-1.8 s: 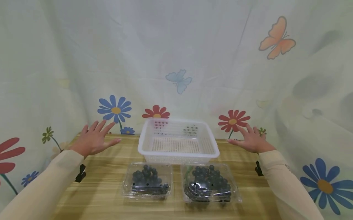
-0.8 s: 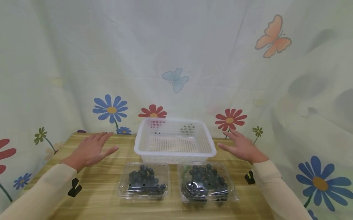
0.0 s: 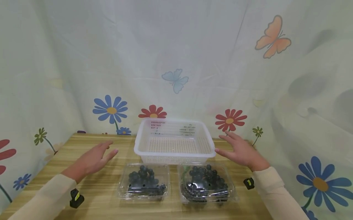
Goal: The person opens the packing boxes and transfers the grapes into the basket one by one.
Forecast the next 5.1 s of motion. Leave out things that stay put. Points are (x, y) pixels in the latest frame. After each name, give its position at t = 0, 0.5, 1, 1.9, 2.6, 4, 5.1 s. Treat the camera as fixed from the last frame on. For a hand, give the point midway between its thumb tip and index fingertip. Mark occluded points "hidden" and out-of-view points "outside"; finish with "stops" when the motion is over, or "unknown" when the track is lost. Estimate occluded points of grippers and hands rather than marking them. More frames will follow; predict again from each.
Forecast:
left hand: (114, 145) (118, 149) (119, 152) (124, 162) (122, 167) (122, 172) (122, 174)
right hand: (213, 143) (207, 146) (199, 151) (184, 156) (173, 157) (150, 178) (141, 188)

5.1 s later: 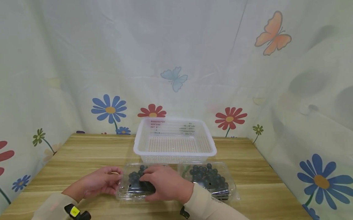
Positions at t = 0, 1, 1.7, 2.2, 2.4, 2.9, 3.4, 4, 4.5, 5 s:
right hand: (141, 188) (139, 188) (137, 189) (133, 189) (132, 189) (132, 189) (132, 188) (133, 188) (133, 185) (136, 186)

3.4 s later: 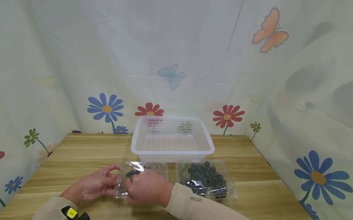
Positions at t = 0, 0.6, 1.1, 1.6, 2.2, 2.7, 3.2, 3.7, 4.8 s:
bunch of dark grapes: (136, 175) (136, 175) (136, 175) (136, 175) (136, 175) (136, 175) (136, 175) (140, 187) (135, 191)
right hand: (129, 188) (130, 187) (130, 185) (134, 186) (147, 185) (150, 185) (149, 178) (145, 177) (148, 160)

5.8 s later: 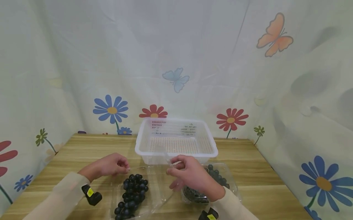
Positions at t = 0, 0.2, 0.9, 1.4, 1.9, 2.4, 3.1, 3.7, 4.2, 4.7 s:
clear plastic clamshell box: (144, 189) (143, 189) (142, 189) (141, 188) (137, 188) (134, 189) (132, 189) (132, 191) stops
bunch of dark grapes: (132, 196) (131, 195) (130, 194) (128, 194) (121, 191) (117, 189) stops
left hand: (127, 169) (129, 168) (120, 164) (111, 180) (106, 174) stops
right hand: (164, 166) (166, 168) (168, 164) (170, 165) (168, 173) (165, 179) (166, 177) (159, 174) (147, 166) (138, 166)

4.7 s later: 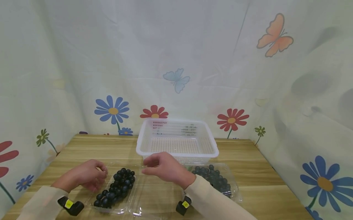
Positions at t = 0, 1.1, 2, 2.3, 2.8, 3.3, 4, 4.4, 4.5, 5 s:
right hand: (140, 166) (124, 171) (118, 175) (116, 178) (115, 181) (115, 184) (118, 185) stops

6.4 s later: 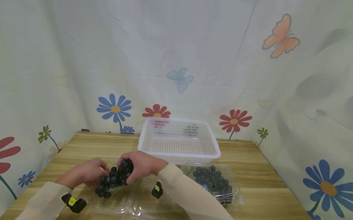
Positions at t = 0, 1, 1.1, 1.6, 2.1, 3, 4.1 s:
bunch of dark grapes: (115, 177) (122, 168) (122, 167) (126, 159) (133, 149) (150, 136) (161, 128)
right hand: (121, 173) (127, 165) (127, 164) (130, 157) (137, 147) (151, 136) (161, 129)

